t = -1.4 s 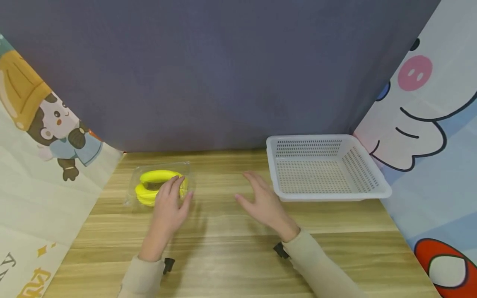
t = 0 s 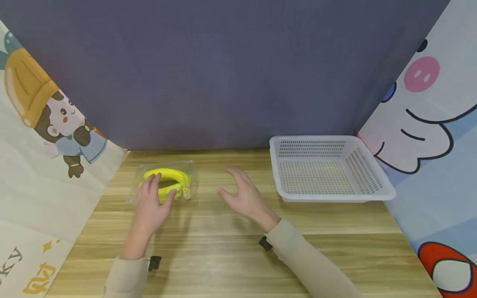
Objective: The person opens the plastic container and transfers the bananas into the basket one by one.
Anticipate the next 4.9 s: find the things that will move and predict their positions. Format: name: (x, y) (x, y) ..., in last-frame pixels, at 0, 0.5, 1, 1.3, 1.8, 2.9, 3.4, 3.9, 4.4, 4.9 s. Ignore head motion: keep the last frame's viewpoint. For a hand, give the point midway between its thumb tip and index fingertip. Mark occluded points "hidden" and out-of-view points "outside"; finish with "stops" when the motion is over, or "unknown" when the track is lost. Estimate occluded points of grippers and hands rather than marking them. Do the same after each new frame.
left hand: (167, 183) (160, 181) (156, 179) (153, 179) (146, 179) (139, 186) (138, 189) (138, 190) (139, 190) (142, 191)
right hand: (224, 179) (215, 177) (209, 180) (206, 179) (203, 177) (196, 180) (191, 185) stops

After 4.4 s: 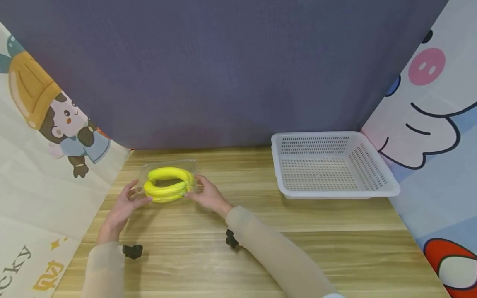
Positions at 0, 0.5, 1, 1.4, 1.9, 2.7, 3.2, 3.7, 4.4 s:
clear plastic clamshell container: (167, 181) (170, 182) (176, 182) (180, 181) (187, 180) (193, 180) (199, 179) (205, 179) (211, 179)
yellow banana: (172, 172) (175, 173) (180, 173) (184, 172) (190, 171) (196, 171) (201, 170) (207, 170) (214, 170)
yellow banana: (164, 190) (167, 192) (173, 192) (177, 191) (183, 190) (190, 190) (195, 189) (201, 188) (208, 189)
yellow banana: (165, 199) (167, 200) (173, 200) (177, 200) (184, 199) (190, 198) (196, 196) (201, 196) (208, 196)
left hand: (142, 189) (145, 190) (151, 190) (155, 189) (161, 188) (169, 188) (175, 187) (182, 186) (189, 185)
right hand: (190, 185) (193, 185) (198, 184) (202, 183) (208, 183) (215, 182) (220, 182) (227, 183) (234, 183)

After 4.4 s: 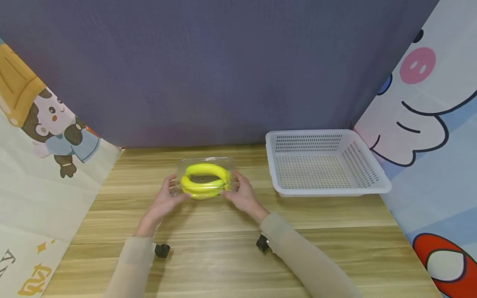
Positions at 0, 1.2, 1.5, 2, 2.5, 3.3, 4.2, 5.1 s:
clear plastic clamshell container: (205, 178) (215, 179) (218, 180) (223, 182) (226, 185) stops
yellow banana: (208, 169) (218, 170) (221, 171) (225, 172) (228, 175) stops
yellow banana: (202, 188) (212, 189) (215, 190) (219, 192) (223, 194) stops
yellow banana: (202, 195) (212, 197) (215, 198) (220, 200) (223, 202) stops
left hand: (183, 185) (194, 186) (197, 187) (201, 189) (204, 192) (205, 196) stops
right hand: (229, 182) (240, 184) (243, 185) (248, 187) (251, 190) (254, 195) (244, 199) (236, 197)

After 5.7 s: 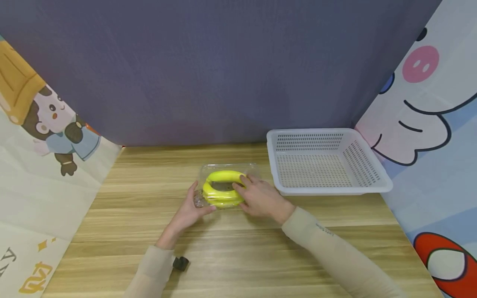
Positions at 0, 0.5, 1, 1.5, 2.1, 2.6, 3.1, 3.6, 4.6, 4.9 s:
right hand: (238, 196) (239, 195) (240, 194) (240, 191) (241, 189) (241, 185) (244, 179) (245, 174) (246, 163) (246, 161)

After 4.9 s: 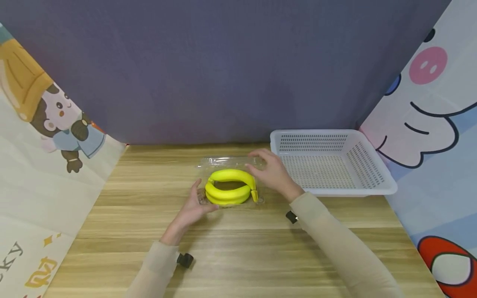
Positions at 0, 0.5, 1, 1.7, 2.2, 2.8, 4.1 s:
right hand: (249, 161) (251, 157) (254, 151) (262, 148) (267, 147) (266, 146) (246, 159)

